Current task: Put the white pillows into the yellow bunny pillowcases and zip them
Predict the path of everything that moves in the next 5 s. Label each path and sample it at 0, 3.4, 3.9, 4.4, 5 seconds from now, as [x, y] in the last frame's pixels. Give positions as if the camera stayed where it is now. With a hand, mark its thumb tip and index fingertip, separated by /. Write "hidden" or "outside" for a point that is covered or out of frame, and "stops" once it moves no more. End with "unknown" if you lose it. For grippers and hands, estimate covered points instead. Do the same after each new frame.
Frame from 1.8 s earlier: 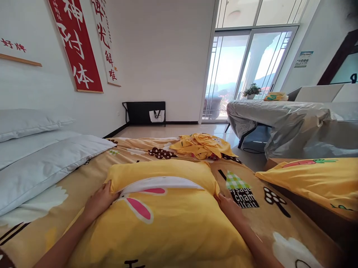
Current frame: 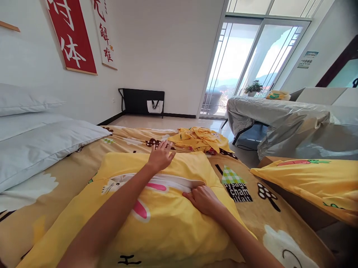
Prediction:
yellow bunny pillowcase: [157, 207] [137, 203] [138, 200] [139, 198] [142, 196]
white pillow: [168, 182] [141, 178] [135, 180] [127, 183] [126, 185]
left hand: [173, 157]/[170, 152] [94, 155]/[91, 155] [194, 176]/[195, 167] [190, 184]/[191, 174] [190, 184]/[191, 175]

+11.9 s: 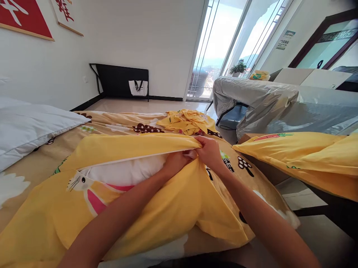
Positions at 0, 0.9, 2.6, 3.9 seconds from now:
yellow bunny pillowcase: [126, 197] [127, 195] [128, 196] [154, 185]
white pillow: [131, 171] [129, 172] hidden [156, 181]
left hand: [192, 156]/[194, 148] [190, 149]/[192, 143] unknown
right hand: [195, 147]/[188, 144] [197, 150]/[189, 144] [187, 155]/[188, 152] [195, 115]/[196, 116]

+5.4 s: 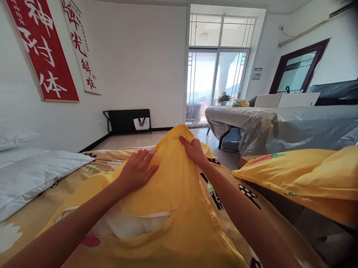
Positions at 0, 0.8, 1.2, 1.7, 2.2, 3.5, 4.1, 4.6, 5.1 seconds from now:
yellow bunny pillowcase: [151, 208] [147, 210] [147, 209] [152, 209] [153, 206] [129, 215] [93, 219] [88, 223] [93, 222]
white pillow: [131, 225] [121, 215] [121, 214] [139, 205] [143, 193] [137, 187] [99, 192] [93, 193] [96, 193]
left hand: [156, 160]/[156, 150] [117, 174]/[117, 180] [144, 134]/[144, 126] [175, 130]/[173, 136] [169, 129]/[167, 133] [69, 191]/[67, 202] unknown
right hand: [179, 137]/[179, 142] [181, 130]/[183, 134] [166, 123]/[170, 126] [188, 176]/[187, 175] [197, 172]/[195, 178] [202, 191]/[202, 195] [167, 182]/[169, 185] [177, 191]/[179, 194] [179, 198]/[182, 200]

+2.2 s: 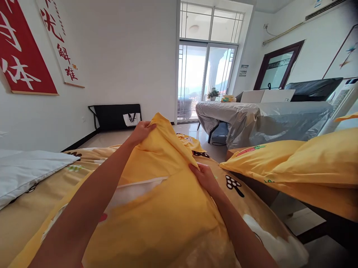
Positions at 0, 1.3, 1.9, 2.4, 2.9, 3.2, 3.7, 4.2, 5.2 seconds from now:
yellow bunny pillowcase: [143, 205] [118, 215] [79, 223] [72, 229] [78, 227] [78, 228] [77, 227] [72, 226] [60, 214]
white pillow: [131, 193] [126, 186] [84, 194] [77, 196] [80, 196] [80, 197] [78, 197] [74, 198] [84, 234]
left hand: [158, 124]/[156, 129] [47, 197]/[46, 209] unknown
right hand: [187, 167]/[185, 173] [192, 184]/[192, 188] [158, 178]/[160, 181] [168, 186]/[170, 189] [171, 193]/[173, 195] [170, 189]/[175, 192] [171, 197]/[170, 195] [174, 190]/[178, 193] [155, 235]/[156, 237]

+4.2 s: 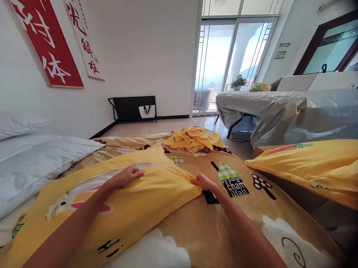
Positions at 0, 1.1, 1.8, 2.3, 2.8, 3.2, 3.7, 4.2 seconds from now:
yellow bunny pillowcase: [106, 201] [97, 191] [98, 207] stops
white pillow: [106, 179] [117, 210] [121, 200] [122, 197] [129, 196] stops
left hand: [146, 174]/[142, 180] [135, 238]/[134, 245] [182, 201]/[181, 199] [185, 204]/[187, 204] [189, 198]/[189, 198] [182, 199]/[194, 194] unknown
right hand: [194, 182]/[198, 185] [177, 221]/[179, 223] [195, 214]/[197, 218] [198, 216]/[199, 217] [196, 201]/[197, 206] [198, 202]/[199, 207] [199, 201]/[201, 208] [199, 211]/[202, 208]

